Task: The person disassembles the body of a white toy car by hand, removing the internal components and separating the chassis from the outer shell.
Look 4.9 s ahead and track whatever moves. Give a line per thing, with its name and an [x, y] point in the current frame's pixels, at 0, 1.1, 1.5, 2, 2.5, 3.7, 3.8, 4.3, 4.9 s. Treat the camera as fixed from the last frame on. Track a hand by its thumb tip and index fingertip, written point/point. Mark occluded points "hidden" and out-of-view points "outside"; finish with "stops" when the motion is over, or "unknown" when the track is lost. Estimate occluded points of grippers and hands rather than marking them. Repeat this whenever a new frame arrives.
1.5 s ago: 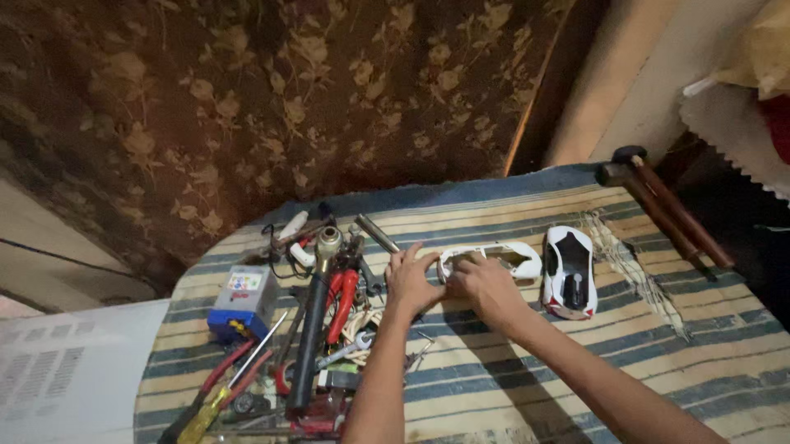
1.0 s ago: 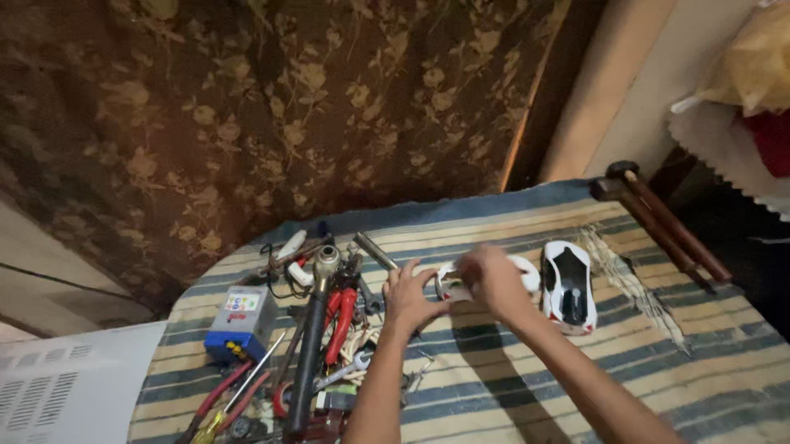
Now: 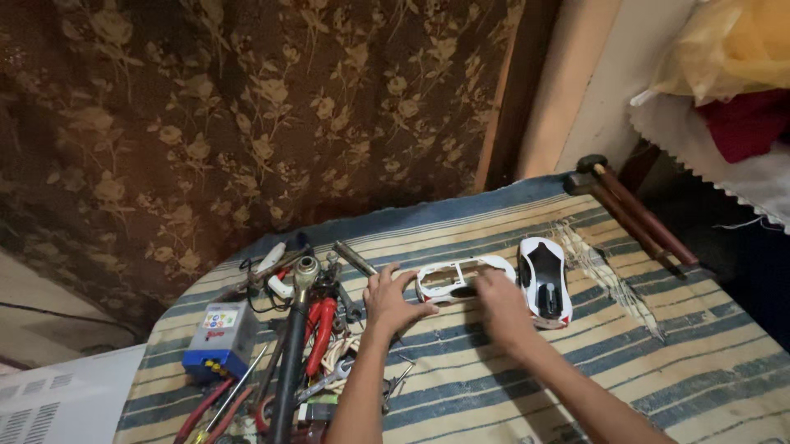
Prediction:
small grey cloth: [475, 273] [514, 266] [502, 271] [494, 269] [490, 263] [484, 262] [483, 262] hidden hidden
left hand: [436, 314]/[417, 274] [417, 302]/[421, 270] [441, 295]/[428, 269] [415, 286]/[428, 266] [449, 297]/[436, 262] stops
right hand: [482, 293]/[477, 281] [520, 253]/[518, 249] [505, 255]/[505, 252] [496, 259]/[491, 252] [494, 254]/[490, 250] [485, 270]/[478, 262] [489, 269]/[481, 263] [472, 262]/[467, 259] [470, 266]/[465, 260]

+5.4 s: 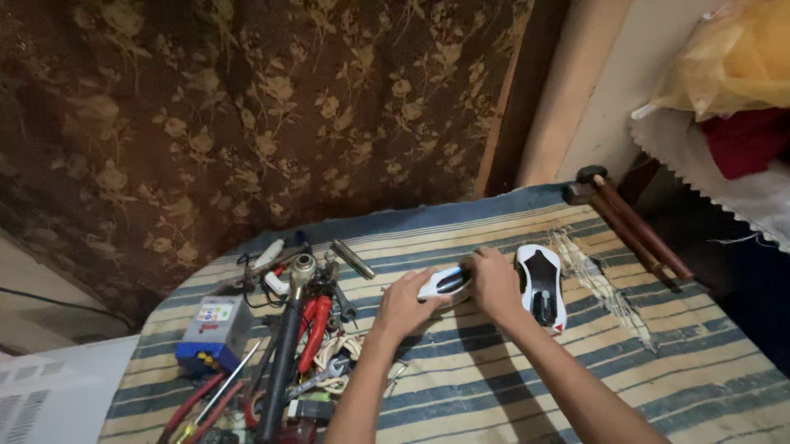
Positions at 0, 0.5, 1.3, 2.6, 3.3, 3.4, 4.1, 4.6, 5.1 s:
right hand: [470, 268]/[462, 263] [474, 272]/[463, 263] [475, 284]/[466, 272] [462, 272]/[457, 264] [458, 269]/[456, 264] [457, 270]/[457, 265] [456, 282]/[453, 271] [451, 277]/[449, 272] [447, 286]/[439, 274]

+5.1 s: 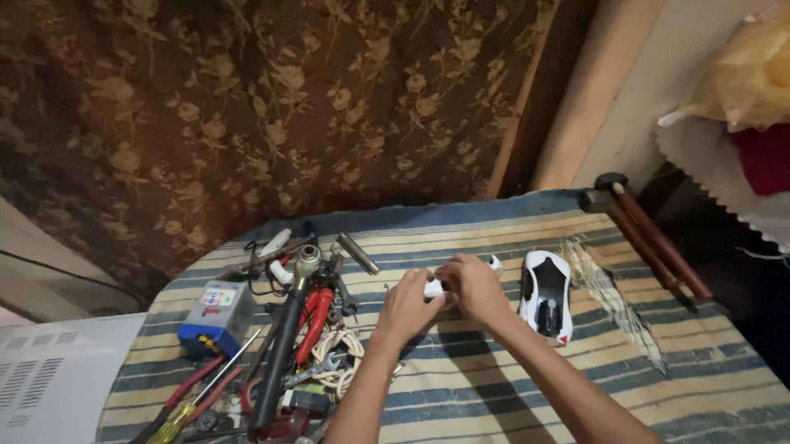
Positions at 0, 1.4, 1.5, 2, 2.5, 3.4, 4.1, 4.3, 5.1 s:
white toy car body shell: [449, 282] [458, 277] [458, 277] [460, 283] [457, 276] [449, 266] [457, 270] [446, 275] [448, 274]
left hand: [439, 295]/[429, 278] [429, 301]/[429, 278] [425, 301]/[429, 279] [426, 298]/[431, 276] [428, 301]/[421, 295] [417, 301]/[411, 279] [417, 313]/[429, 292] [432, 308]/[431, 285] [433, 305]/[428, 287]
right hand: [450, 289]/[443, 276] [447, 299]/[438, 290] [443, 301]/[435, 293] [442, 287]/[439, 283] [438, 295]/[432, 280] [409, 292]/[409, 286] [417, 291]/[416, 279] [444, 282]/[445, 270] [448, 291]/[439, 281]

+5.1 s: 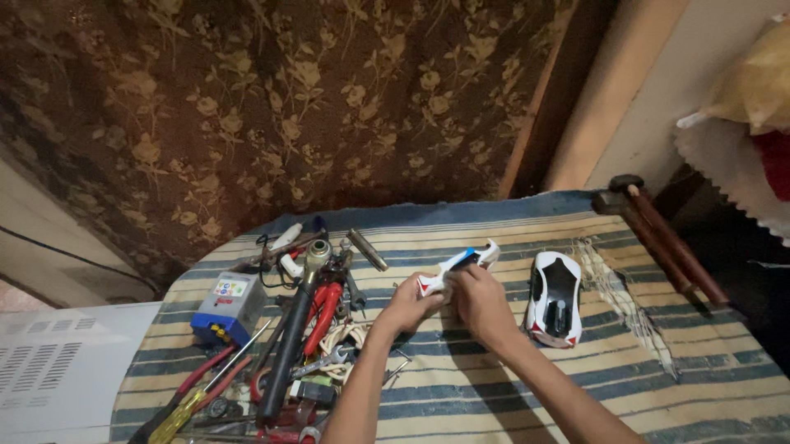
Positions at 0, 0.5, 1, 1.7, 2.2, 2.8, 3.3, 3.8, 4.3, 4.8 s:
small grey cloth: hidden [460, 269] [493, 312] [509, 289] [493, 262] hidden hidden hidden [466, 279] [454, 281]
left hand: [441, 299]/[437, 281] [439, 297]/[433, 275] [444, 292]/[417, 255] [443, 266]/[442, 257] [440, 271]/[441, 255] [440, 267]/[443, 253] [442, 264]/[440, 255] stops
right hand: [456, 286]/[448, 276] [461, 287]/[457, 273] [499, 305]/[497, 290] [518, 277]/[517, 272] [502, 250]/[500, 246] [491, 260]/[485, 251] [480, 271]/[472, 260] [467, 267]/[459, 259] [473, 279]/[465, 264] [467, 280]/[456, 263]

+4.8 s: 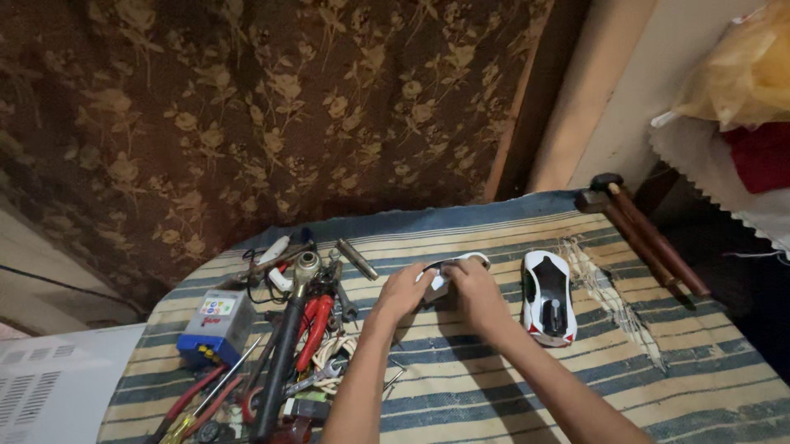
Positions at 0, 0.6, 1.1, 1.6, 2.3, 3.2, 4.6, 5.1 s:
small grey cloth: [444, 286] [440, 291] [438, 294] [438, 286] hidden hidden [420, 295] [455, 316]
left hand: [433, 272]/[427, 266] [432, 266]/[431, 262] [431, 272]/[428, 267] [421, 276]/[429, 264] [417, 282]/[423, 270] [417, 279]/[420, 260] [403, 284]/[405, 275] [405, 277]/[402, 279]
right hand: [457, 285]/[446, 269] [454, 272]/[449, 255] [456, 285]/[444, 272] [446, 277]/[439, 270] [430, 269]/[424, 264] [427, 267]/[424, 261] [426, 292]/[413, 268] [475, 306]/[469, 290]

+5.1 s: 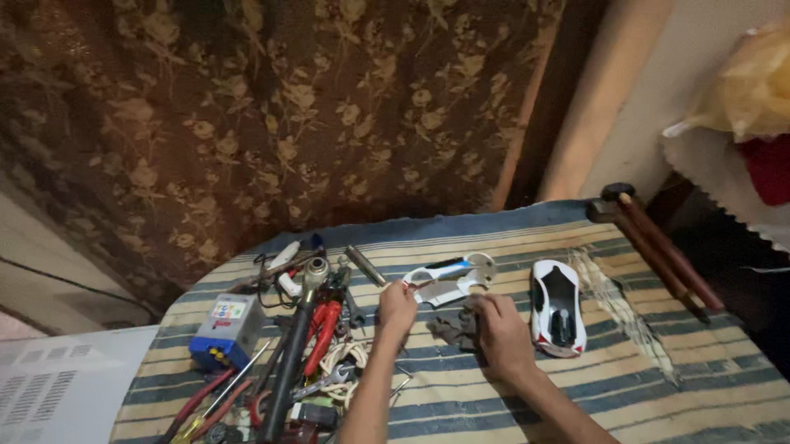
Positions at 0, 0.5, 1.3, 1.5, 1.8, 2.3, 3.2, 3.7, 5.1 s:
white toy car body shell: [447, 280] [444, 268] [465, 269] [465, 274] [460, 275] [455, 272] [438, 299] [433, 305] [431, 302]
small grey cloth: [460, 327] [479, 269] [473, 241] [481, 251] [477, 259] [465, 243] [456, 230] [436, 244] [420, 258]
left hand: [411, 287]/[408, 289] [415, 232]/[421, 222] [449, 261]/[451, 245] [441, 275]/[448, 254] [439, 271]/[448, 253] [439, 260]/[445, 250] [431, 263]/[426, 247] [426, 268]/[422, 257] [427, 266]/[435, 268]
right hand: [481, 317]/[474, 301] [494, 243]/[491, 231] [485, 244]/[478, 235] [488, 248]/[482, 240] [462, 245]/[461, 258] [449, 261]/[466, 248] [431, 266]/[420, 244] [438, 280]/[416, 262] [440, 273]/[424, 243]

